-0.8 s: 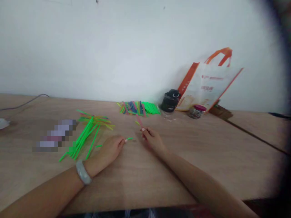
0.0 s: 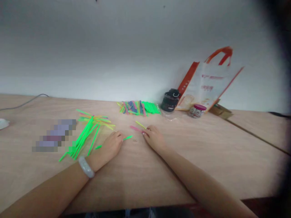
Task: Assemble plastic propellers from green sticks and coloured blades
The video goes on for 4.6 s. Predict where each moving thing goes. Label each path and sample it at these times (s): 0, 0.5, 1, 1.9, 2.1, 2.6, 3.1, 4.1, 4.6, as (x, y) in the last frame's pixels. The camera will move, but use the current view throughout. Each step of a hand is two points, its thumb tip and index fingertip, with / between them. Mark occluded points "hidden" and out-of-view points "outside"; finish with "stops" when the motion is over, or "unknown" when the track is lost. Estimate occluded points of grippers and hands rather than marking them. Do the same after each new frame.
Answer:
green plastic stick: (126, 139) (129, 139) (129, 138) (118, 142) stops
pink propeller blade: (140, 131) (143, 128) (143, 127) (146, 126) stops
left hand: (122, 139)/(127, 140) (124, 139)/(129, 139) (126, 141)/(130, 140) (91, 121)/(91, 119) (92, 120)/(90, 118) (91, 119)/(91, 120) (126, 136)/(126, 136) (130, 142)/(130, 143) (129, 141)/(130, 142)
right hand: (144, 133)/(143, 132) (147, 128)/(145, 129) (146, 129)/(145, 129) (142, 132)/(141, 133) (143, 132)/(141, 132) (142, 133)/(141, 133) (138, 132)/(134, 139) (133, 138)/(132, 143) (133, 137)/(133, 143)

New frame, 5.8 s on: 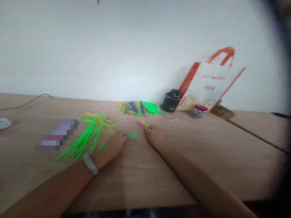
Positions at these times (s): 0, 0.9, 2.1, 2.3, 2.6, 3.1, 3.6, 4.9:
green plastic stick: (130, 136) (106, 144) stops
pink propeller blade: (143, 127) (148, 130) stops
green plastic stick: hidden hidden (132, 137) (132, 137) (132, 137) (131, 139) (112, 157) (128, 141)
green propeller blade: hidden hidden (134, 128) (133, 128) (134, 128) (133, 128) (135, 128) (140, 130)
left hand: (124, 139)/(131, 137) (92, 122)/(91, 123) (132, 143)/(133, 142) (132, 143)/(133, 142) (132, 142)/(133, 143) (132, 140)/(131, 145) (134, 139)/(130, 145) (124, 142)/(131, 137)
right hand: (146, 130)/(145, 131) (141, 135)/(139, 135) (134, 137)/(135, 144) (133, 138)/(135, 144) (134, 138)/(136, 144) (134, 136)/(136, 143) (136, 137)/(135, 142) (145, 132)/(143, 129)

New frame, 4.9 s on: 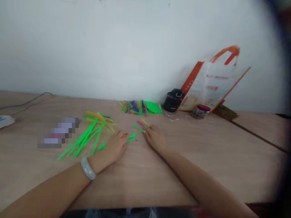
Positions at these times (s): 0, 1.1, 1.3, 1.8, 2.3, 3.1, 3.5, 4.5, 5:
green plastic stick: (129, 140) (120, 141) (120, 141) hidden hidden hidden hidden hidden hidden
green plastic stick: hidden hidden hidden (119, 128) (131, 136) (131, 138) (129, 138) (130, 136) (119, 139)
orange propeller blade: hidden hidden hidden (130, 131) (136, 135) (135, 134) (135, 132) (144, 127) (146, 127)
left hand: (124, 142)/(131, 137) (98, 121)/(94, 120) (94, 122)/(91, 124) (119, 128)/(119, 126) (130, 143)/(132, 142) (131, 140)/(131, 142) (132, 138)/(129, 145) (125, 139)/(132, 135) (90, 122)/(90, 123)
right hand: (145, 131)/(143, 129) (141, 135)/(139, 136) (141, 136)/(139, 136) (139, 133)/(136, 137) (135, 137)/(134, 141) (134, 137)/(135, 142) (135, 135)/(136, 139) (145, 131)/(143, 129) (140, 134)/(138, 134)

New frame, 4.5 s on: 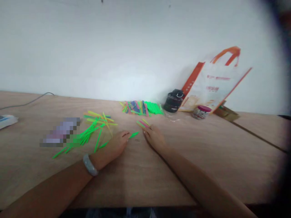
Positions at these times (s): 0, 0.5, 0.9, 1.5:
green plastic stick: (131, 136) (120, 139) stops
green plastic stick: hidden hidden (97, 117) (102, 153)
green propeller blade: hidden hidden (100, 111) (135, 130)
left hand: (126, 139)/(133, 136) (92, 122)/(91, 123) (99, 118)/(100, 115) (131, 143)/(133, 143)
right hand: (145, 131)/(143, 130) (141, 134)/(138, 134) (140, 134)/(138, 136) (136, 138)/(136, 141)

